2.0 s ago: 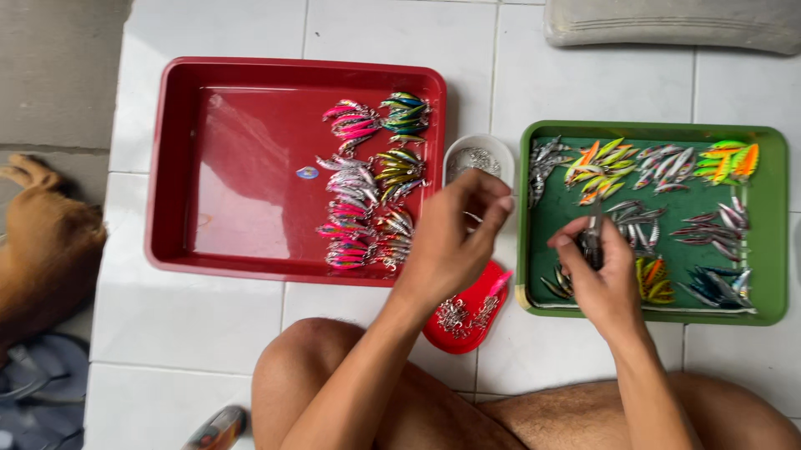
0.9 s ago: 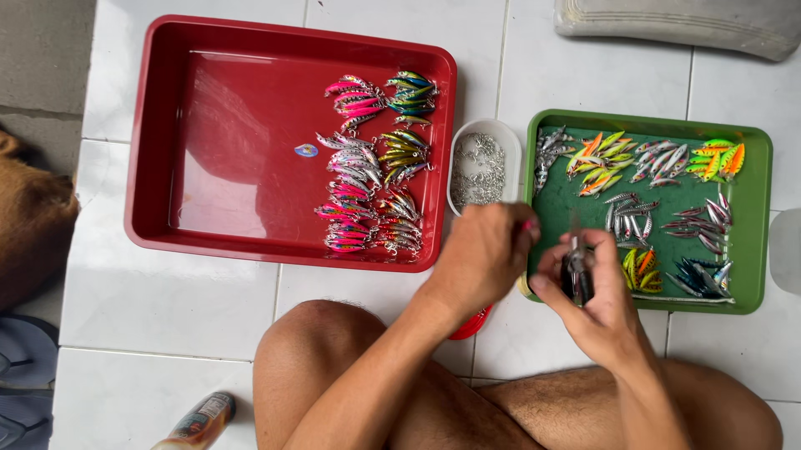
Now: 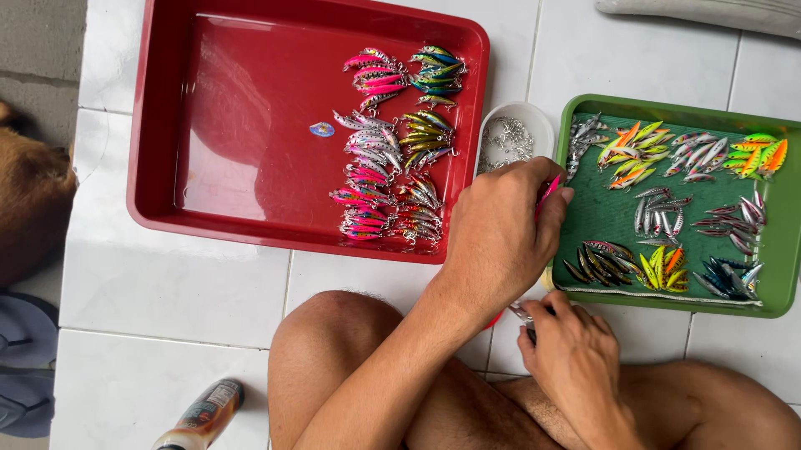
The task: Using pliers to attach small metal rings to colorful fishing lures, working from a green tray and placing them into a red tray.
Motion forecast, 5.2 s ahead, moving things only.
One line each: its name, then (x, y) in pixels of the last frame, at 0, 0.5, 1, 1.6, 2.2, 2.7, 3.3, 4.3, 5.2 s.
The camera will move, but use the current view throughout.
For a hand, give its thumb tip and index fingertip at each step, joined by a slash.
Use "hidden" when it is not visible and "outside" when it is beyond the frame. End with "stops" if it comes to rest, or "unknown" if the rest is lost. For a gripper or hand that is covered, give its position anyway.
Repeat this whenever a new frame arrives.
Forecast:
black-handled metal pliers: (526, 319) (534, 338) (545, 339) (622, 353) (628, 269) (656, 271) (687, 316) (625, 285) (635, 315)
pink and silver fishing lure: (549, 190) (552, 187) (555, 249) (559, 307) (569, 226) (577, 238) (583, 248) (606, 231) (591, 237)
small treble hook with ring: hidden hidden (496, 312) (544, 332) (593, 248) (604, 246) (636, 274) (637, 243) (639, 254)
left hand: (565, 201)/(560, 187) (559, 202)/(558, 192) (547, 220)/(554, 220) (550, 324)/(546, 332) (597, 244)/(604, 250) (603, 246)/(606, 252) (633, 275)/(635, 272) (653, 252)/(646, 255) (637, 262)/(640, 260)
right hand: (526, 336)/(530, 312) (527, 349)/(531, 322) (527, 352)/(525, 330) (597, 377)/(582, 349) (573, 280)/(607, 266) (607, 264)/(638, 266) (652, 281)/(674, 297) (633, 305)/(593, 302) (658, 312)/(607, 331)

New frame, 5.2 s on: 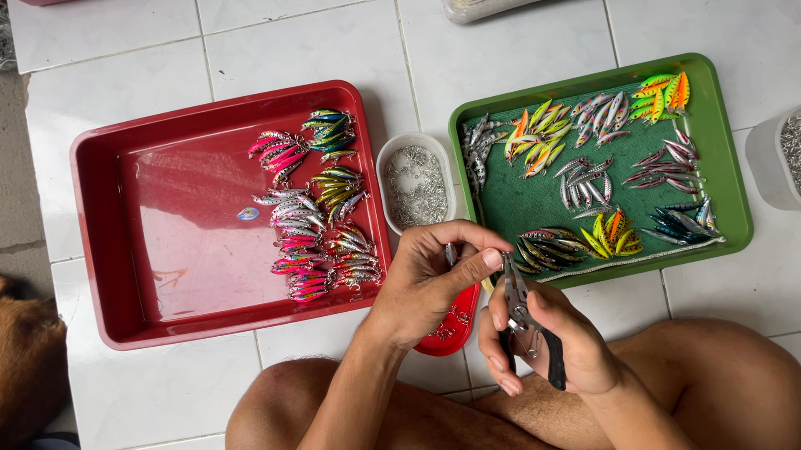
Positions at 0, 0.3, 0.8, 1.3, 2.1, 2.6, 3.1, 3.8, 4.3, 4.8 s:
black-handled metal pliers: (519, 312) (516, 314) (515, 270) (498, 270) (491, 257) (513, 291) (484, 266) (478, 261) (486, 281) (499, 327)
pink and silver fishing lure: (451, 254) (452, 256) (460, 252) (467, 248) hidden hidden hidden hidden hidden (445, 234)
small treble hook with ring: (506, 254) (504, 257) (508, 230) (486, 235) hidden hidden hidden hidden hidden hidden
left hand: (502, 263)/(510, 258) (500, 264)/(511, 262) (454, 235)/(465, 227) (477, 254)/(475, 259) (473, 251)/(470, 258) (471, 257)/(472, 259) (464, 263)/(462, 267) (463, 264)/(461, 267) (463, 270)/(453, 257) (438, 268)/(447, 233)
right hand: (532, 306)/(505, 334) (531, 310)/(501, 335) (516, 275)/(501, 301) (501, 281)/(500, 316) (497, 279)/(495, 297) (510, 277)/(488, 308) (493, 287)/(494, 298) (491, 288)/(487, 290) (493, 283)/(482, 304) (497, 349)/(510, 328)

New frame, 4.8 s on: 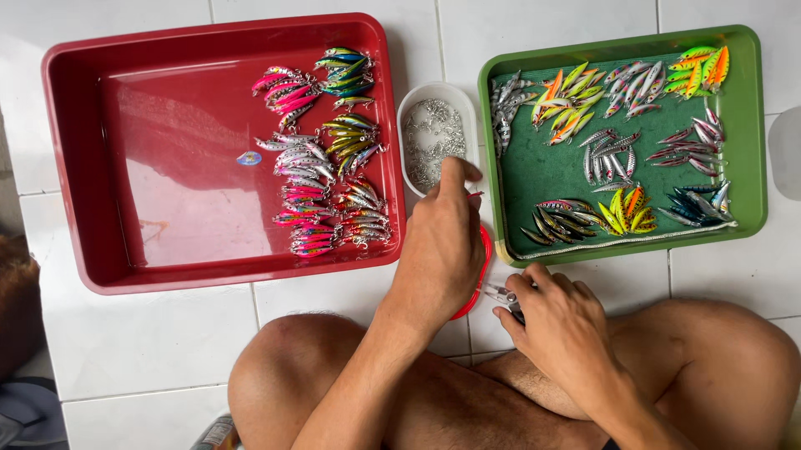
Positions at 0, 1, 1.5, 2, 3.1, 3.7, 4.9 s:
black-handled metal pliers: (507, 299) (544, 287) (577, 288) (589, 248) (546, 269) (554, 290) (542, 284)
pink and silver fishing lure: (474, 195) (475, 218) (497, 235) (502, 225) (509, 209) (502, 215) (498, 212)
small treble hook with ring: hidden hidden hidden (533, 213) (538, 187) (528, 193) (518, 190)
small treble hook with ring: hidden hidden (504, 277) (546, 255) (543, 228) (550, 231) (534, 217)
left hand: (463, 231)/(477, 194) (474, 236)/(484, 201) (516, 267)/(531, 215) (547, 251)/(538, 186) (546, 236)/(528, 179) (546, 242)/(523, 180) (530, 229)/(498, 187)
right hand: (502, 320)/(518, 300) (519, 311)/(517, 292) (559, 317)/(547, 292) (545, 276)/(561, 259) (553, 290)/(522, 294) (572, 289)/(531, 309) (551, 267)/(523, 304)

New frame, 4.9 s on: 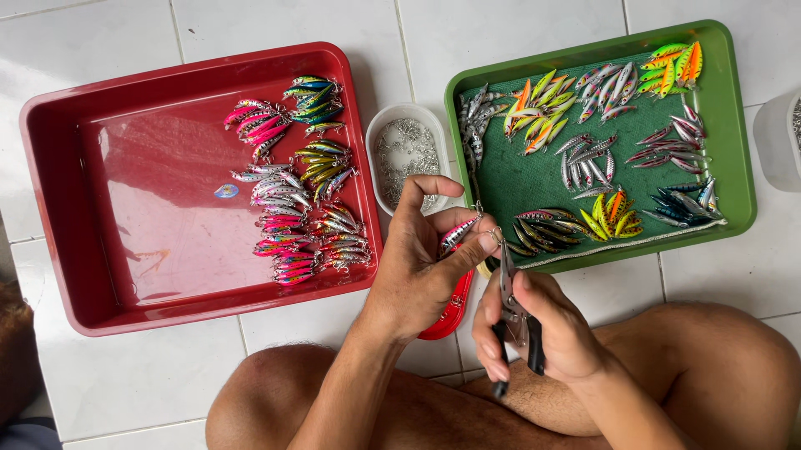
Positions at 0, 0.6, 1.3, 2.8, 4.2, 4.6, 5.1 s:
black-handled metal pliers: (511, 304) (503, 293) (506, 301) (553, 243) (494, 246) stops
pink and silver fishing lure: (459, 233) (468, 235) (474, 236) hidden (479, 219) stops
small treble hook with ring: (478, 209) (489, 210) (494, 210) hidden hidden hidden hidden
small treble hook with ring: (497, 235) (501, 235) (508, 237) (558, 191) hidden hidden hidden
left hand: (493, 248)/(458, 207) (498, 246)/(471, 214) (501, 250)/(477, 216) (420, 299)/(416, 279) (479, 246)/(486, 214) (477, 248)/(488, 219) (477, 250)/(489, 231)
right hand: (517, 286)/(493, 325) (519, 287)/(473, 317) (525, 294)/(481, 325) (569, 227)/(535, 248) (502, 257)/(496, 294) (500, 253)/(498, 291) (496, 273)/(484, 282)

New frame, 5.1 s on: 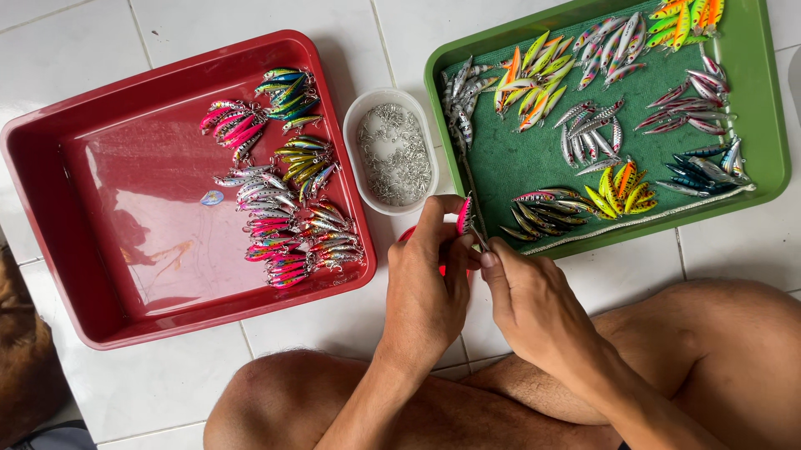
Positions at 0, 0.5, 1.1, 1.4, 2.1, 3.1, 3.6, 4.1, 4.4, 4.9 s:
black-handled metal pliers: (482, 243) (482, 248) (474, 245) (476, 249) (471, 250) (540, 222) (534, 234) (532, 234) (532, 233) (548, 223)
pink and silver fishing lure: (464, 216) (460, 221) (457, 221) (456, 223) (456, 226) (484, 238) (477, 234) (479, 239) stops
left hand: (461, 246)/(472, 225) (468, 250)/(469, 231) (457, 256)/(466, 226) (453, 257)/(464, 227) (454, 254)/(466, 227) (474, 266)/(478, 247) (471, 264)/(471, 255) (476, 267)/(475, 257) (479, 272)/(479, 260) (467, 266)/(478, 257)
right hand: (488, 266)/(477, 275) (491, 265)/(493, 296) (480, 268)/(485, 289) (480, 269)/(486, 279) (478, 260)/(480, 290) (505, 241)/(489, 230) (495, 270)/(485, 232) (488, 267)/(504, 234) (495, 253)/(506, 234) (512, 250)/(519, 218)

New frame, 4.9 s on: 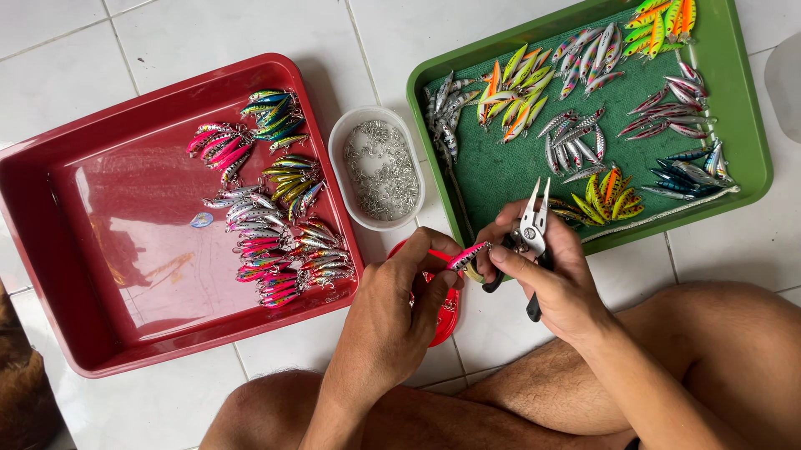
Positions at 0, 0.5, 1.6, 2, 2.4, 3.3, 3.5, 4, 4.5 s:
black-handled metal pliers: (532, 234) (544, 233) (572, 240) (589, 249) (565, 230) (535, 250) (533, 245) (539, 232) (545, 227)
pink and silver fishing lure: (467, 256) (467, 261) (471, 256) (480, 252) (476, 240) (483, 246) (479, 243) (438, 226) hidden
left hand: (452, 280)/(462, 271) (448, 283)/(464, 276) (449, 276)/(465, 265) (459, 267)/(468, 265) (461, 258)/(464, 257) (473, 266)/(473, 266) (465, 262)/(468, 263) (421, 250)/(421, 244) (188, 189)/(143, 141)
right hand: (498, 261)/(503, 229) (501, 256)/(514, 233) (517, 248)/(539, 242) (531, 248)/(561, 253) (525, 241)/(538, 231) (485, 268)/(513, 253) (492, 269)/(512, 249) (514, 251)/(508, 217) (530, 229)/(527, 209)

